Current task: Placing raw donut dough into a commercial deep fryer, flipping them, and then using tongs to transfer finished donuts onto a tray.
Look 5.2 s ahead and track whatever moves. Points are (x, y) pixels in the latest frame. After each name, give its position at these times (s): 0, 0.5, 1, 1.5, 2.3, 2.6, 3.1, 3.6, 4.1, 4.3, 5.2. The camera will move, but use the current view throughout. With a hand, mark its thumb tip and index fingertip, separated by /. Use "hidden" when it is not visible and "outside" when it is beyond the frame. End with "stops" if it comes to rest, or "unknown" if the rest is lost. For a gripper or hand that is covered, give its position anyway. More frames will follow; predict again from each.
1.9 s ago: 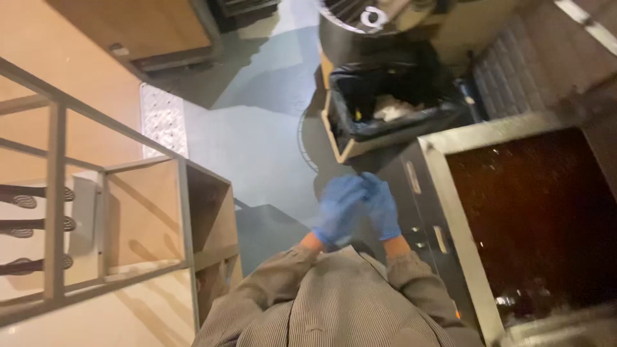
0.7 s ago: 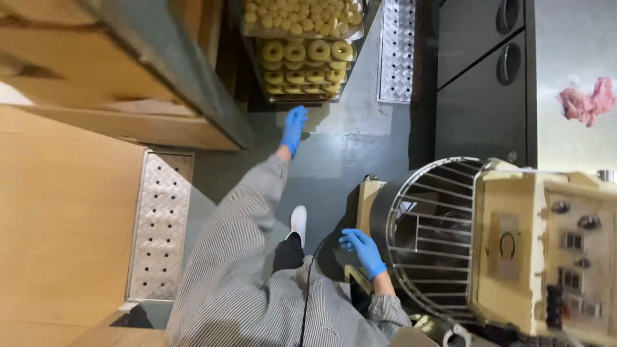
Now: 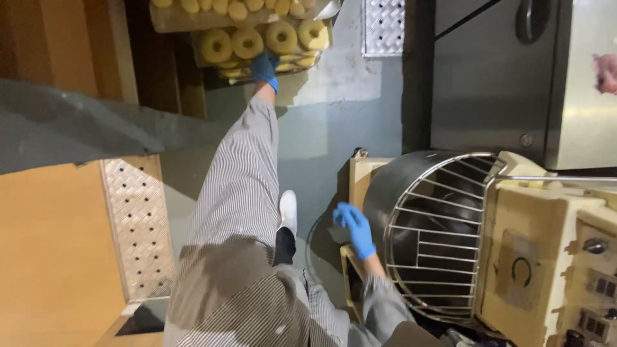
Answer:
metal baking tray: (262, 37) (274, 138) (318, 246) (386, 300) outside outside outside outside outside outside outside
raw dough ring: hidden (345, 55) (504, 345) outside outside outside outside outside outside outside outside
raw dough ring: hidden (387, 155) outside hidden outside outside outside outside outside outside outside
raw dough ring: hidden (320, 87) outside hidden outside outside outside outside outside outside outside
raw dough ring: hidden (297, 68) (375, 251) outside outside outside outside outside outside outside outside
raw dough ring: hidden (249, 19) (308, 126) (505, 130) outside outside outside outside outside outside outside
raw dough ring: hidden (249, 44) (295, 145) (423, 148) (412, 326) (404, 339) (396, 337) outside outside outside outside
raw dough ring: hidden (211, 28) (279, 153) (507, 159) outside outside outside outside outside outside outside
raw dough ring: hidden (214, 53) (268, 176) (420, 187) outside outside outside outside outside outside outside
raw dough ring: hidden (214, 84) (259, 199) (350, 216) (419, 334) outside (391, 343) outside outside outside outside
raw dough ring: hidden (250, 85) (295, 197) (386, 233) outside outside outside outside outside outside outside
raw dough ring: hidden (286, 83) (338, 196) (422, 256) outside outside outside outside outside outside outside
raw dough ring: hidden (324, 86) (378, 198) (454, 284) outside outside outside outside outside outside outside
raw dough ring: hidden (212, 115) (248, 224) (298, 245) (394, 322) (383, 346) (365, 339) outside outside outside outside
raw dough ring: hidden (248, 114) (294, 220) (340, 263) (368, 341) outside outside outside outside outside outside
raw dough ring: hidden (289, 115) (332, 219) (373, 282) outside outside outside outside outside outside outside
raw dough ring: hidden (326, 117) (374, 222) (407, 307) outside outside outside outside outside outside outside
raw dough ring: hidden (213, 146) (238, 253) (252, 279) (369, 314) (359, 343) (337, 338) (343, 345) outside outside outside
raw dough ring: hidden (257, 186) (281, 255) (286, 300) (336, 333) outside outside outside outside outside outside
raw dough ring: hidden (290, 178) (319, 247) (325, 306) outside outside outside outside outside outside outside
raw dough ring: hidden (324, 180) (359, 249) (354, 328) outside outside outside outside outside outside outside
raw dough ring: hidden (216, 221) (229, 290) (208, 324) (335, 311) outside (300, 343) outside outside outside outside
raw dough ring: hidden (255, 217) (270, 284) (247, 331) (313, 329) outside outside outside outside outside outside
raw dough ring: hidden (295, 213) (317, 278) (288, 343) outside outside outside outside outside outside outside
raw dough ring: hidden (332, 213) (360, 280) outside outside outside outside outside outside outside outside
left hand: (261, 48)/(266, 51) (277, 230)/(276, 234) (296, 301)/(295, 300) (236, 321)/(241, 318) (295, 321)/(306, 304) outside/(298, 335) outside/(285, 346) outside outside outside outside
right hand: (344, 213)/(339, 207) (359, 170)/(353, 161) (402, 189)/(382, 178) (484, 305)/(479, 294) outside outside outside outside outside outside outside

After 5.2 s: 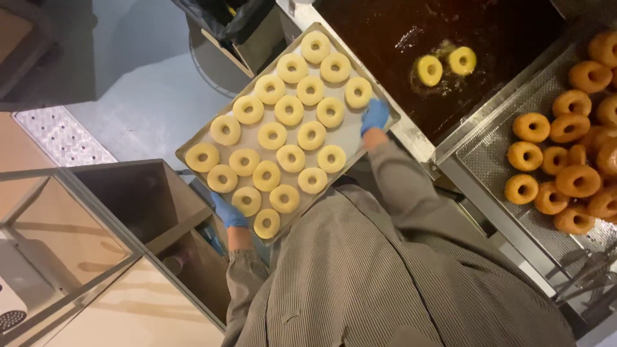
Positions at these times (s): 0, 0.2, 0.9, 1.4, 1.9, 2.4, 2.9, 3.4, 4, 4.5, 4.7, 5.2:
raw dough ring: (358, 93) (351, 93) (354, 102) outside stops
raw dough ring: (331, 112) (327, 112) (346, 113) (403, 104) stops
raw dough ring: (335, 67) (331, 68) (338, 64) (338, 68) (311, 84) (296, 106) (392, 69) (386, 20) stops
raw dough ring: (309, 91) (307, 91) (312, 87) (312, 91) (308, 97) (304, 110) (407, 73) (479, 70) stops
raw dough ring: (315, 47) (311, 48) (318, 42) (317, 47) (312, 53) (315, 48) (317, 47) (315, 46) (289, 75) (402, 37) outside outside
raw dough ring: (292, 68) (288, 70) (294, 64) (293, 68) (288, 74) (291, 70) (293, 69) (291, 70) (272, 85) (387, 49) (426, 104) (426, 104)
raw dough ring: (290, 158) (290, 158) (291, 155) (292, 158) (293, 162) (294, 159) (294, 160) (300, 160) (301, 161) (302, 157) stops
raw dough ring: (312, 180) (313, 179) (312, 178) (313, 181) (316, 183) (316, 180) (316, 182) (321, 182) (323, 183) (323, 179) stops
raw dough ring: (244, 162) (245, 163) (244, 159) (245, 160) (247, 166) (247, 162) (247, 164) (253, 166) (255, 166) (255, 161) stops
raw dough ring: (266, 175) (267, 175) (266, 172) (267, 175) (270, 179) (269, 176) (270, 177) (276, 179) (277, 178) (277, 175) stops
raw dough ring: (284, 199) (286, 197) (283, 196) (285, 199) (288, 201) (288, 199) (288, 201) (294, 202) (295, 202) (295, 198) (296, 195) (296, 193)
raw dough ring: (246, 200) (247, 201) (245, 197) (246, 201) (250, 206) (249, 201) (250, 204) (256, 205) (257, 204) (257, 201) stops
raw dough ring: (267, 223) (268, 223) (266, 221) (267, 223) (271, 227) (271, 224) (271, 226) (277, 227) (277, 226) (278, 223) (278, 220) (279, 218)
left hand: (212, 188)/(218, 177) (212, 188)/(220, 175) (213, 188)/(221, 177) (212, 190)/(219, 179) (215, 197)/(224, 187) (216, 193)/(223, 183) (216, 195)/(223, 185) (220, 198)/(224, 188) (223, 196)/(228, 186) (223, 193)/(232, 184) (224, 191)/(236, 184) (224, 190)/(238, 183)
right hand: (373, 98)/(372, 105) (358, 80)/(363, 86) (348, 102)/(366, 84) (392, 57)/(401, 44) (329, 62)/(343, 59) (309, 97)/(319, 87) (406, 52)/(419, 36) (327, 35)/(328, 38) (299, 78)/(303, 62) (400, 33)/(413, 13) (345, 36)/(348, 25) (278, 79)/(279, 73)

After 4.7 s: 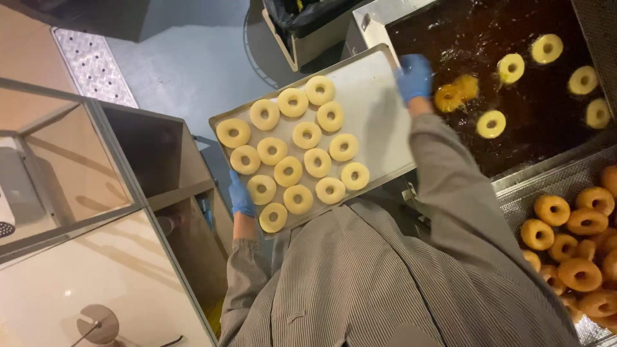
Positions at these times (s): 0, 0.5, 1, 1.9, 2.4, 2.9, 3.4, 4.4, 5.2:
metal baking tray: (318, 141) (319, 139) (317, 136) (319, 137) (316, 137) (317, 127) (316, 128) (322, 135) (324, 132)
raw dough ring: (320, 90) (317, 91) (354, 96) (447, 89) (447, 89) (447, 89) (447, 89) hidden hidden
raw dough ring: (330, 117) (327, 119) (333, 119) (335, 117) (433, 99) (476, 97) (476, 97) hidden hidden
raw dough ring: (343, 147) (341, 147) (344, 145) (343, 146) (343, 145) (343, 137) (362, 168) (482, 80) hidden
raw dough ring: (355, 175) (353, 175) (356, 172) (355, 175) (354, 174) (354, 167) (351, 167) (462, 92) hidden
raw dough ring: (292, 102) (291, 102) (292, 99) (293, 101) (293, 101) (293, 92) (292, 92) (294, 100) (318, 135)
raw dough ring: (264, 114) (265, 114) (263, 110) (263, 113) (263, 111) (263, 103) (261, 103) (267, 108) (272, 103)
raw dough ring: (233, 132) (233, 132) (232, 130) (232, 131) (231, 129) (230, 122) (229, 123) (236, 128) (239, 121)
right hand: (396, 68)/(402, 59) (319, 85)/(323, 79) (363, 98)/(355, 80) (333, 111)/(339, 102) (433, 94)/(438, 81) (343, 134)/(351, 127) (360, 163)/(360, 146) (320, 82)/(320, 71) (322, 137)/(324, 126)

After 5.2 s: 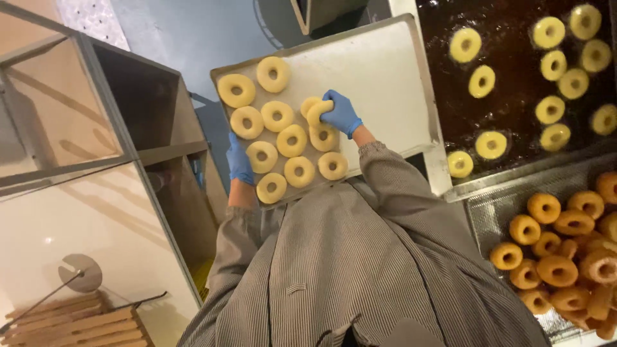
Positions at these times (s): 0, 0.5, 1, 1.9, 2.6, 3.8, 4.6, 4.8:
raw dough ring: (320, 112) (467, 60) (487, 55) hidden hidden hidden hidden hidden
raw dough ring: (310, 108) (377, 84) (463, 53) hidden hidden hidden hidden hidden
raw dough ring: (324, 137) (320, 134) (318, 136) (473, 81) (469, 65) hidden hidden hidden
raw dough ring: (333, 166) (330, 167) (330, 165) (464, 89) hidden hidden hidden hidden
raw dough ring: (292, 141) (289, 141) (288, 139) (292, 140) (292, 138) (294, 131) (323, 138) (303, 162)
raw dough ring: (299, 172) (297, 171) (297, 170) (300, 171) (302, 170) (302, 165) (324, 149) (303, 170)
raw dough ring: (236, 90) (237, 89) (232, 88) (238, 87) (219, 93) (232, 80) (230, 78) (239, 79)
right hand: (322, 116)/(326, 105) (459, 63)/(475, 53) (318, 135)/(323, 125) (466, 81)/(490, 64) (270, 70)/(275, 54) (449, 49)/(474, 22) (330, 144)/(322, 125) (307, 165)/(300, 137)

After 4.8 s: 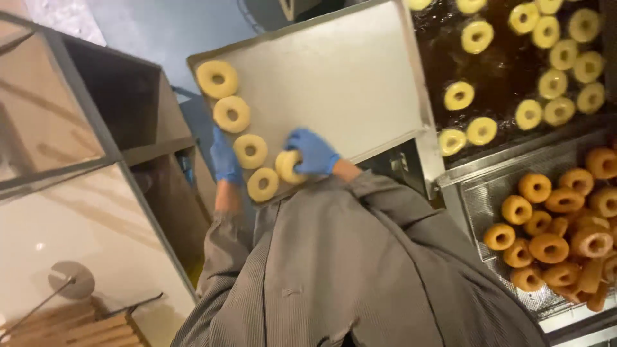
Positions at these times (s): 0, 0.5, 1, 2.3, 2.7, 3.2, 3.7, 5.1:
metal baking tray: (310, 98) (308, 90) (317, 99) (299, 102) (313, 98) (315, 91) (318, 85) (343, 218)
raw dough ring: (289, 164) (421, 75) (492, 62) hidden hidden hidden hidden hidden
raw dough ring: (289, 172) (413, 82) (474, 65) hidden hidden hidden hidden hidden
raw dough ring: (217, 79) (222, 71) (206, 86) (359, 78) (472, 64) (472, 64) hidden hidden
raw dough ring: (231, 114) (235, 107) (225, 119) (355, 86) (458, 67) (458, 67) hidden hidden
raw dough ring: (250, 150) (245, 147) (257, 143) (249, 148) (256, 143) (260, 143) (279, 180) hidden
raw dough ring: (262, 184) (260, 179) (270, 176) (264, 180) (270, 176) (276, 170) (267, 180) hidden
left hand: (218, 129)/(226, 129) (209, 124)/(220, 123) (227, 127)/(235, 125) (214, 129)/(227, 126) (221, 125)/(237, 127) (231, 113)/(242, 113) (235, 119)/(235, 107) (235, 177)/(239, 186)
right hand: (294, 163)/(286, 134) (408, 82)/(437, 56) (307, 51)/(307, 40) (368, 65)/(389, 39) (421, 30)/(436, 5) (264, 143)/(261, 131) (283, 182)/(275, 169) (385, 245)/(378, 230)

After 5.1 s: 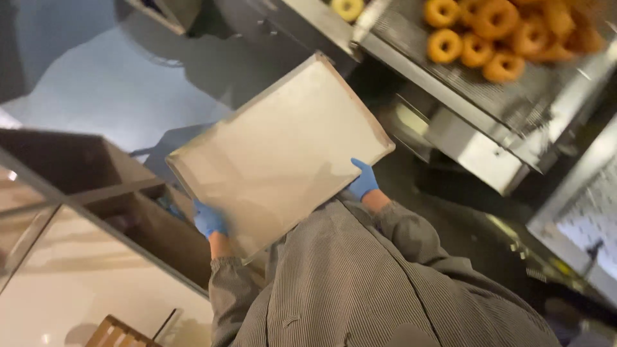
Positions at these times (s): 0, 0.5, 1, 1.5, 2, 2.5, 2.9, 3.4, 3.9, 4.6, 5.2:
metal baking tray: (280, 156) (393, 192) (496, 134) (485, 131) stops
wire whisk: hidden (513, 109) (513, 109) (513, 109) (513, 109) (428, 104) outside outside outside outside outside
left hand: (193, 197)/(210, 206) (303, 189)/(302, 202) (428, 181)/(432, 180) (430, 161)/(430, 165) (313, 244)/(308, 243) (262, 200)/(261, 204) (204, 118)/(211, 116) (211, 163)/(211, 165) (170, 80)/(178, 92) (133, 65)/(143, 75) (131, 52)/(142, 59)
right hand: (354, 158)/(344, 153) (449, 216)/(439, 207) (510, 209)/(504, 199) (511, 220)/(506, 209) (459, 121)/(446, 122) (403, 129)/(402, 126) outside outside outside outside outside

